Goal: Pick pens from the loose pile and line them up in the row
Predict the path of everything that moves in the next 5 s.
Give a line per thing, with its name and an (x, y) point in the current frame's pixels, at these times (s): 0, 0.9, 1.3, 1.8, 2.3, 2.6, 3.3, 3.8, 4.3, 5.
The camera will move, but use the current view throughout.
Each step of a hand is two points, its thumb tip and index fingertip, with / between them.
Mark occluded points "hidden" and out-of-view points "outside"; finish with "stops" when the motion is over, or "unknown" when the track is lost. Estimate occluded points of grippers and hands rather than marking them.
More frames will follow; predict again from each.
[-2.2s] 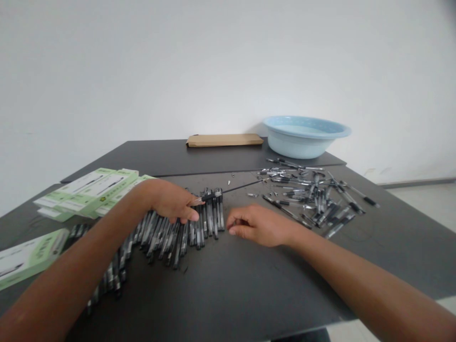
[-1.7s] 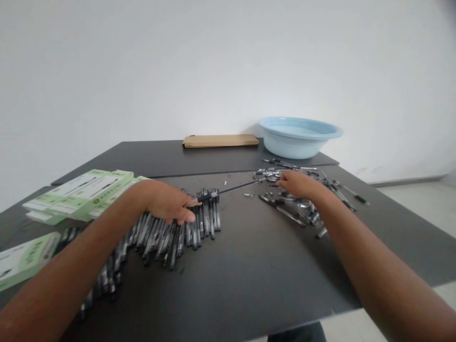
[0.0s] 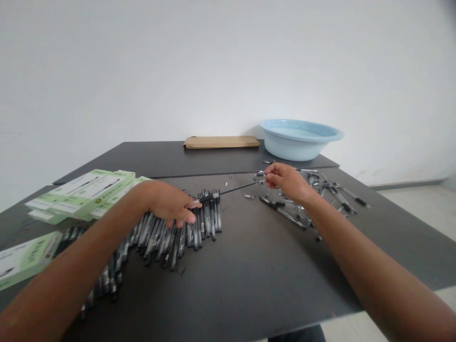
clear pen with black grip: (204, 200) (204, 196) (204, 199) (206, 202) (207, 205) (207, 208) (208, 211) stops
small silver pen tip: (266, 174) (259, 175) (257, 179) (254, 184) (246, 193) (241, 197) (233, 203) (230, 206) stops
left hand: (195, 219)/(201, 210) (194, 218)/(201, 205) (196, 219)/(202, 206) (197, 222)/(201, 208) (199, 225)/(204, 215) (200, 227)/(206, 217) (202, 230)/(204, 229) (202, 231)/(196, 238) stops
right hand: (267, 176)/(266, 175) (265, 176)/(266, 173) (261, 181)/(262, 177) (253, 187)/(254, 183) (244, 194)/(247, 191) (240, 199)/(242, 196) (235, 207)/(237, 206) (235, 210)/(235, 207) (234, 211)/(234, 209) (234, 213)/(235, 211)

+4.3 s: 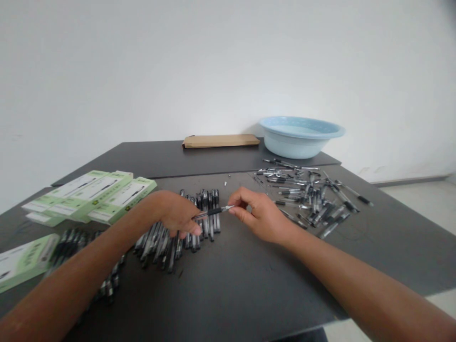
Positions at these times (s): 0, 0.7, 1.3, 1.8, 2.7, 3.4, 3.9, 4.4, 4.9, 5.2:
right hand: (232, 212)/(232, 210) (231, 215)/(232, 213) (230, 219)/(229, 204) (232, 218)/(229, 213) (229, 225)/(227, 211) (231, 220)/(230, 218) (230, 221)/(231, 218) (229, 222)/(230, 219) (233, 221)/(229, 196) (234, 225)/(232, 214)

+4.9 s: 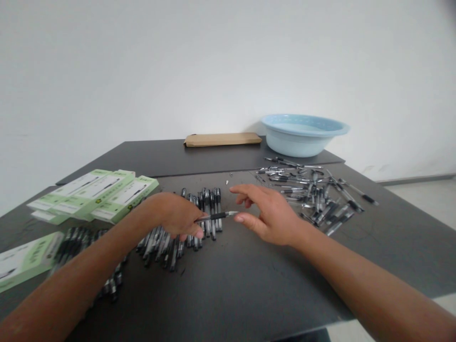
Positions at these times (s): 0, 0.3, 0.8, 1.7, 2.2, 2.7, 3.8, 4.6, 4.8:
right hand: (236, 219)/(232, 194) (236, 224)/(234, 212) (235, 219)/(235, 216) (233, 222)/(235, 217) (237, 223)/(234, 216) (235, 223)/(233, 209) (238, 225)/(235, 214) (233, 230)/(233, 216) (235, 227)/(235, 218)

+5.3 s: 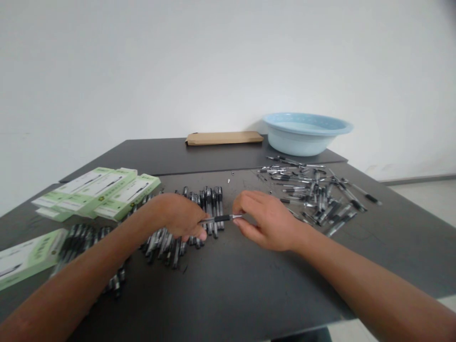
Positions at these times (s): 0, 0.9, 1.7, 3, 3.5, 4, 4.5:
small silver pen tip: (236, 217) (234, 217) (232, 217) (232, 214) (236, 217) (236, 213) (231, 206)
clear pen cap with black clip: hidden hidden hidden hidden hidden (259, 170) (246, 196)
left hand: (203, 236)/(200, 240) (201, 235)/(200, 239) (202, 237)/(200, 239) (198, 237)/(204, 231) (198, 239)/(205, 231) (199, 238)/(198, 235) (202, 230)/(193, 236)
right hand: (237, 224)/(238, 219) (234, 226)/(235, 221) (235, 225)/(236, 222) (252, 190)/(250, 176) (260, 178)/(264, 176) (261, 168)/(259, 167) (251, 195)/(251, 191)

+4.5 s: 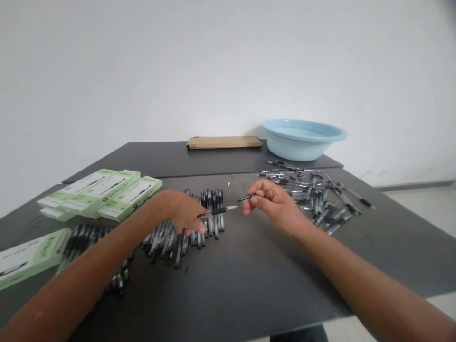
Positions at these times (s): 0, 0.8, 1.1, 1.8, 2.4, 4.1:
clear pen with black grip: (211, 212) (213, 215) (214, 215) (214, 218) (212, 220) (197, 206)
clear pen cap with black clip: (246, 198) (238, 207) (239, 209) (237, 213) (237, 217) hidden
left hand: (203, 230)/(195, 236) (205, 233)/(198, 239) (204, 234)/(200, 237) (202, 238)/(210, 226) (197, 234)/(208, 218) (198, 228)/(206, 194)
right hand: (250, 197)/(251, 193) (240, 211)/(239, 206) (239, 215)/(238, 210) (236, 220)/(233, 217) (235, 224)/(234, 221) (216, 210)/(218, 208)

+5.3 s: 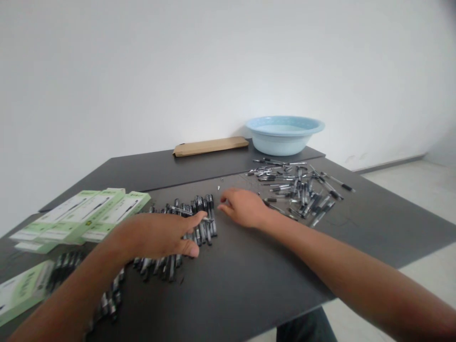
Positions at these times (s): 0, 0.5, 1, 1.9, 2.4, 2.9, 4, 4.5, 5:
small silver pen tip: (241, 196) (241, 196) (241, 196) (241, 196) (241, 196) (240, 195) (233, 196) (230, 201) (223, 202)
right hand: (221, 206)/(224, 202) (203, 207)/(201, 205) (195, 207)/(197, 200) (199, 221)/(201, 214) (247, 174)/(246, 175) (240, 197)/(238, 195) (233, 197)/(230, 194) (233, 207)/(226, 206) (229, 206)/(224, 201)

